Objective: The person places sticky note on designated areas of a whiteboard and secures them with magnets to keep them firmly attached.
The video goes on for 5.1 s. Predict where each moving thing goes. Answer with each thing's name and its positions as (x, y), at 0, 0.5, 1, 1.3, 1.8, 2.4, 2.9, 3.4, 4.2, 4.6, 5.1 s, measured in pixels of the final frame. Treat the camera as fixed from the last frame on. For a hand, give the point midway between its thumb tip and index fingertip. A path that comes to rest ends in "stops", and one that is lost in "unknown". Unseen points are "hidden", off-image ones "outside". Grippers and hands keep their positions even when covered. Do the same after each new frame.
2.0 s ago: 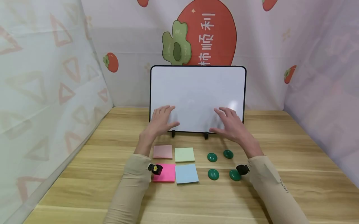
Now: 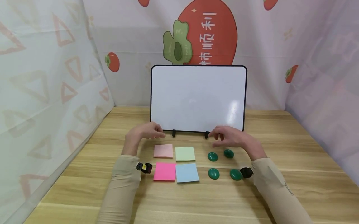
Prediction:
light pink sticky note: (163, 151) (163, 151) (163, 151) (163, 151) (163, 151) (164, 151) (165, 147) (165, 142) (166, 135) (167, 132) (169, 125)
round green magnet: (213, 157) (213, 157) (213, 157) (213, 157) (213, 157) (213, 157) (213, 158) (212, 157) (211, 154) (209, 150) (208, 147)
left hand: (163, 137) (156, 147) (155, 148) (155, 149) (154, 149) (154, 150) (156, 148) (155, 144) (157, 135) (159, 130) (161, 124)
right hand: (211, 142) (210, 148) (210, 150) (211, 152) (212, 155) (213, 159) (214, 159) (213, 159) (212, 156) (210, 152) (210, 149)

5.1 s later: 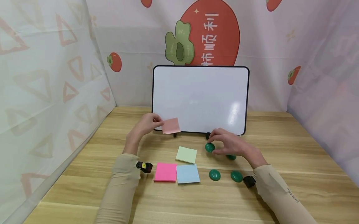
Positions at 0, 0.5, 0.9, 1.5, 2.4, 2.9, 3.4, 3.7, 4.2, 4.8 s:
light pink sticky note: (171, 126) (171, 121) (170, 117) (170, 114) (170, 112) stops
round green magnet: (210, 147) (210, 143) (207, 138) (202, 126) (189, 115) (181, 112) (173, 109) (172, 107) (169, 104) (168, 104)
left hand: (163, 124) (163, 119) (162, 113) (163, 109) (162, 106) stops
right hand: (211, 150) (211, 145) (209, 140) (203, 127) (190, 115) (182, 113) (173, 110) (172, 107) (169, 104) (168, 103)

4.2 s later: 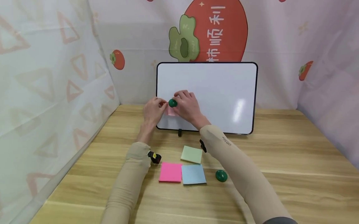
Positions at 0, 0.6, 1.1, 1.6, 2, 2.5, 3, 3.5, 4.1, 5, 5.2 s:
left hand: (167, 103) (166, 102) (166, 102) (165, 102) (165, 102) (165, 103) (165, 101) (167, 103) (166, 106) (174, 117) (173, 121)
right hand: (173, 103) (172, 102) (172, 102) (173, 102) (173, 103) (174, 103) (177, 105) (183, 108) (189, 115) (199, 127) (201, 129)

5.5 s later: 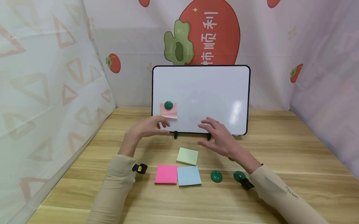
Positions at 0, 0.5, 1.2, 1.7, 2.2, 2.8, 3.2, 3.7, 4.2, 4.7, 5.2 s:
left hand: (169, 131) (168, 141) (164, 158) (161, 163) (160, 168) (160, 170) (157, 166) stops
right hand: (199, 135) (206, 144) (209, 156) (213, 165) (214, 175) (216, 179) stops

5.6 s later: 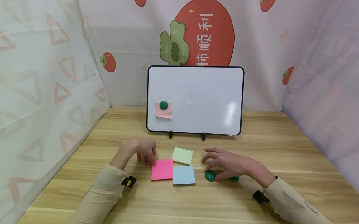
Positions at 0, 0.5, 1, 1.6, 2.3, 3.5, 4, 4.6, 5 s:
hot pink sticky note: (162, 170) (167, 159) (175, 143) (171, 140) (177, 130) (183, 115) (184, 112) stops
round green magnet: (210, 176) (211, 175) (211, 175) (211, 175) (210, 174) (198, 141) (195, 134) (191, 124) (189, 114)
left hand: (152, 165) (155, 157) (164, 144) (167, 135) (170, 125) (177, 111) (178, 107) stops

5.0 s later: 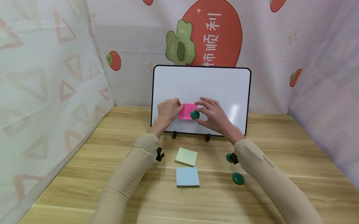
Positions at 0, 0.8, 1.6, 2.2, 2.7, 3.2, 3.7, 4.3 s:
round green magnet: (195, 114) (189, 106) stops
left hand: (181, 106) (181, 106) (182, 105) (180, 107) (178, 115) (177, 129) (178, 134) (181, 140)
right hand: (196, 117) (189, 106) (190, 106) (192, 109) (195, 116) (203, 125) (214, 133) (223, 140)

